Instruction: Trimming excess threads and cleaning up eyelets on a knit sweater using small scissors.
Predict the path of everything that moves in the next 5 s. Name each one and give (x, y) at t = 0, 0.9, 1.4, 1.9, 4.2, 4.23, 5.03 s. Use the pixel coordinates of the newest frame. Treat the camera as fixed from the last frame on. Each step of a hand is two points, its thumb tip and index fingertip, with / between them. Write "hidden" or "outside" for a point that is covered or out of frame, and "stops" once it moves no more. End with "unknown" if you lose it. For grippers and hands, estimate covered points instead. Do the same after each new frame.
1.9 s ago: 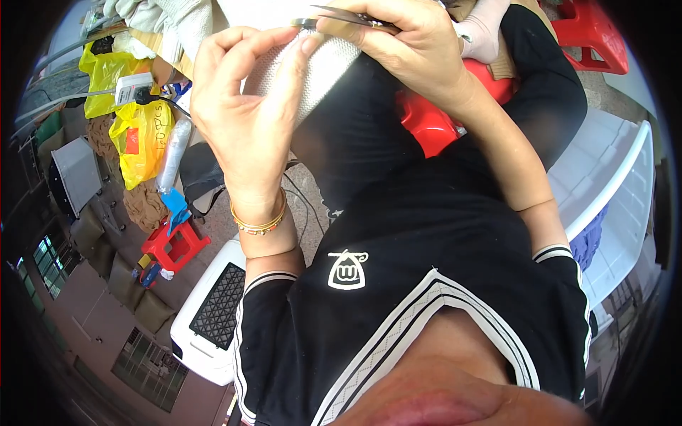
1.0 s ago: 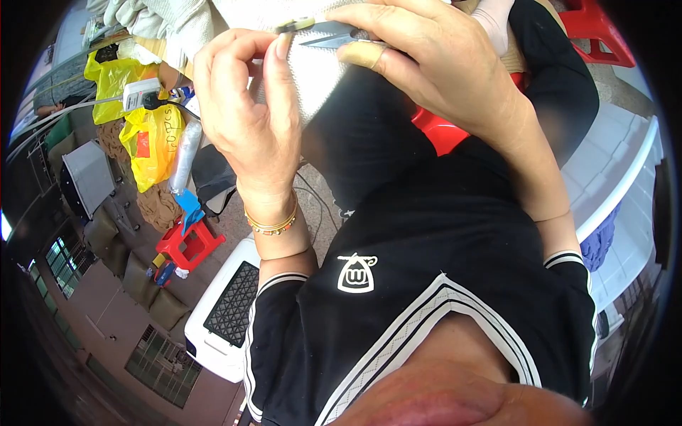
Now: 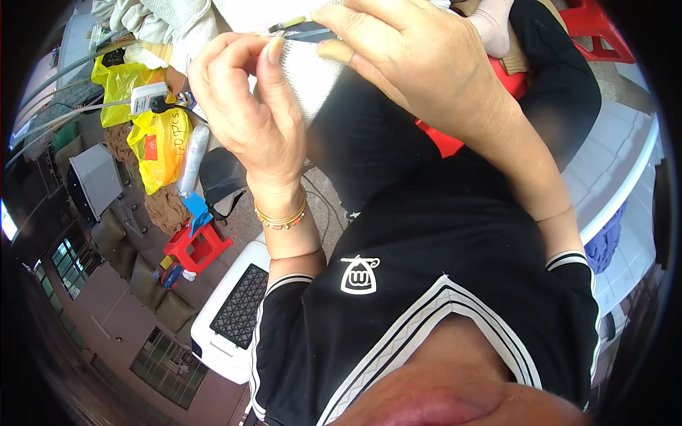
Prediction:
small metal thread scissors: (314, 32) (318, 25) (333, 9) (324, 14) hidden hidden (360, 98)
cream knit sweater with buttons: (309, 70) (303, 72) (316, 59) (320, 60) (331, 112) (319, 98) (321, 109)
left hand: (276, 45)/(263, 42) (270, 28)/(280, 13) (286, 26)/(296, 14) (292, 25)/(305, 13) (251, 205)/(240, 190) (241, 182)/(226, 167) (305, 83)/(283, 67)
right hand: (337, 56)/(330, 13) (340, 34)/(333, 4) (348, 18)/outside (351, 21)/outside (482, 66)/(470, 45) (461, 35)/(447, 14) (357, 78)/(312, 60)

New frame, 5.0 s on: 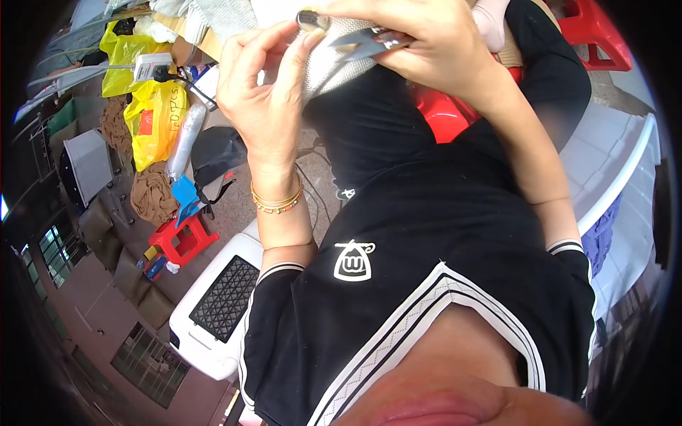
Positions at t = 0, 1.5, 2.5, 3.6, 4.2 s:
small metal thread scissors: (368, 43) (321, 29) (313, 30) (428, 17) outside
cream knit sweater with buttons: (328, 59) (314, 65) (311, 66) (348, 27) (358, 20)
left hand: (313, 40)/(296, 22) (287, 27)/(280, 30) (279, 36)/(277, 36) outside outside
right hand: (365, 31)/outside (339, 33)/outside (322, 30)/(319, 9) (427, 35)/outside (441, 9)/outside

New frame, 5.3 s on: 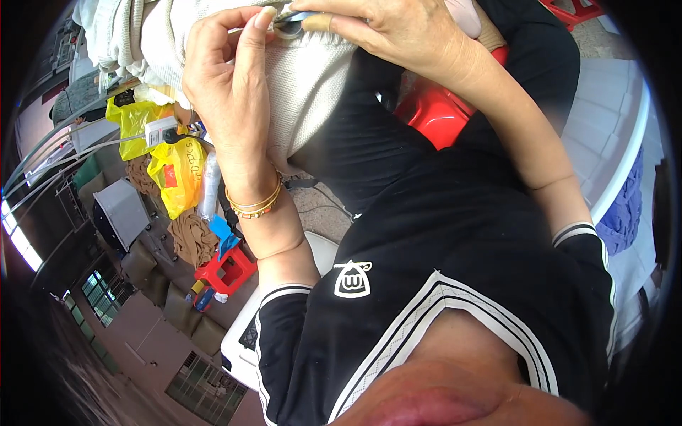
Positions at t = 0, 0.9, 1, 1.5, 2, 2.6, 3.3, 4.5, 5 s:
small metal thread scissors: (300, 16) (340, 4) outside outside (326, 11) (319, 19) outside hidden hidden
cream knit sweater with buttons: (303, 77) (301, 87) (298, 85) (302, 84) (299, 84) (301, 91) (278, 55) (632, 269) hidden
left hand: (256, 21)/(254, 11) (283, 39)/(288, 20) (285, 42)/(289, 22) (287, 40)/(295, 22) (288, 36)/(285, 20) (295, 40)/(288, 25) (378, 183)/(396, 166) unknown
right hand: (318, 23)/outside (317, 8)/(305, 0) (307, 10)/(297, 3) (317, 3)/(300, 0) (339, 18)/outside (333, 24)/outside outside unknown

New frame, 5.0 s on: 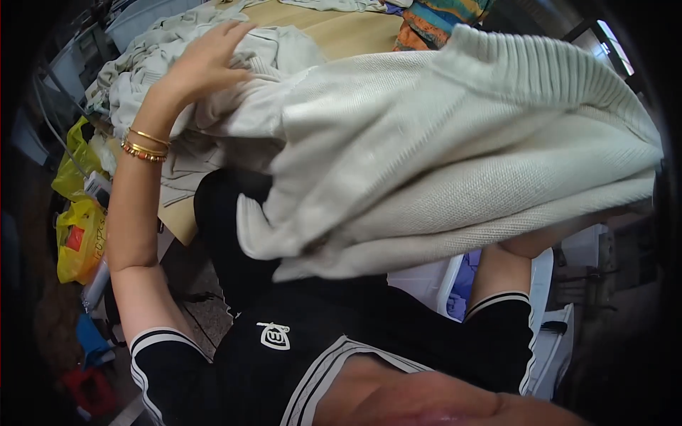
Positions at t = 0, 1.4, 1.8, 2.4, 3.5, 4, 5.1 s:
small metal thread scissors: hidden hidden hidden (472, 140) (303, 68) hidden hidden
cream knit sweater with buttons: (448, 160) (461, 164) (473, 135) hidden hidden hidden hidden
cream knit sweater with buttons: hidden hidden hidden (268, 104) (238, 121) (363, 89) (339, 137)
left hand: (255, 81)/(263, 28) (382, 87)/(379, 27) (458, 163)/(455, 145) outside (194, 163)/(166, 140) (254, 92)/(258, 77) (173, 67)/(188, 50)
right hand: (581, 26)/outside (519, 116)/(515, 97) (554, 98)/(537, 86) (466, 131)/(446, 140) (273, 87)/(269, 85) (495, 58)/(460, 25) (562, 192)/(541, 158)

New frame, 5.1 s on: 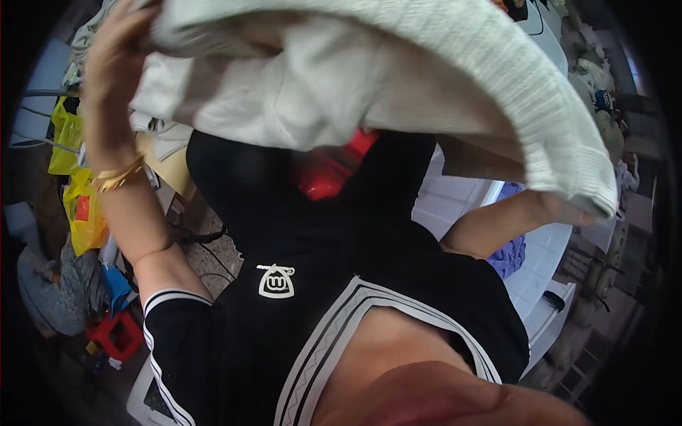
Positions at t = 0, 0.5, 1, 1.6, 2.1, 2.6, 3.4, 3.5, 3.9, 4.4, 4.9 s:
small metal thread scissors: hidden (544, 157) (522, 152) (284, 94) hidden hidden (259, 70) (251, 70) (218, 77) (226, 73) (228, 62)
cream knit sweater with buttons: (362, 75) (224, 139) (287, 136) (247, 107) (231, 100) (273, 25) (246, 139) (244, 139) (241, 145) (243, 145) (250, 140)
right hand: (609, 221)/(605, 174) (530, 179)/(500, 161) (498, 156)/(496, 156) (285, 98)/(276, 52) (317, 49)/(313, 46) unknown

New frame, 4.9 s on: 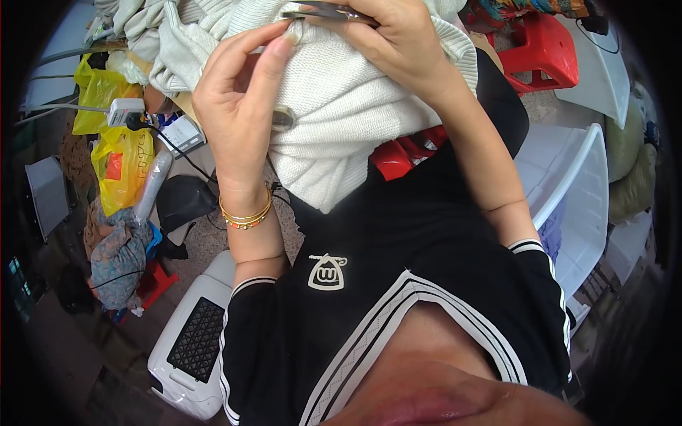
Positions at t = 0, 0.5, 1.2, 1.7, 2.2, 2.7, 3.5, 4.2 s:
small metal thread scissors: (336, 12) (357, 4) (337, 23) (332, 16) (336, 36) (339, 52) (322, 58) (341, 41)
cream knit sweater with buttons: (336, 106) (342, 106) (335, 110) (335, 114) (327, 113) (320, 118) (319, 127) (322, 126)
left hand: (291, 45)/(284, 24) (298, 27)/(291, 22) (290, 29)/(280, 26) (279, 33)/(276, 29) (272, 100)/(247, 81) (296, 79)/(271, 62) (300, 83)/(272, 52) (282, 60)/(281, 43)
right hand: (338, 17)/outside (328, 18)/(321, 4) (350, 41)/(342, 2) (333, 25)/outside outside (352, 76)/(344, 36) (333, 76)/(320, 42) (317, 71)/(310, 29)

